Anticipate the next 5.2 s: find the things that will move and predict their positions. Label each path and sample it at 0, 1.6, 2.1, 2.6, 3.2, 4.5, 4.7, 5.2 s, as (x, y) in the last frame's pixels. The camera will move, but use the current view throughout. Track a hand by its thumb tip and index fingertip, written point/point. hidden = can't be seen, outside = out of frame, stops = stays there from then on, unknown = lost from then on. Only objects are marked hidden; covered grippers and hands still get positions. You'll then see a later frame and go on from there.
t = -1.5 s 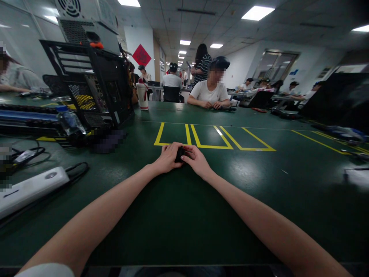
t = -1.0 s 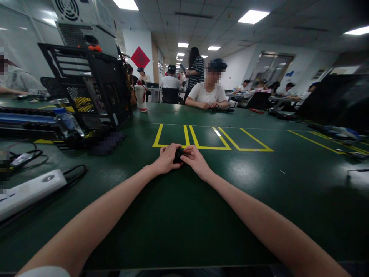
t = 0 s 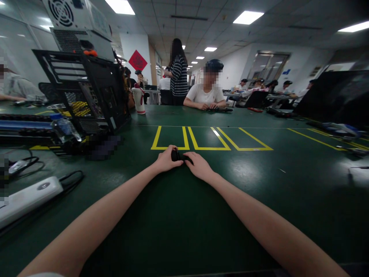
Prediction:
black computer mouse: (176, 155) hidden hidden (65, 211) (178, 152) (175, 157) stops
right hand: (186, 161)/(184, 155) (279, 212)/(280, 202) (272, 213)/(273, 207) (248, 210)/(246, 201) (178, 146)/(178, 146) (177, 159)/(177, 152) stops

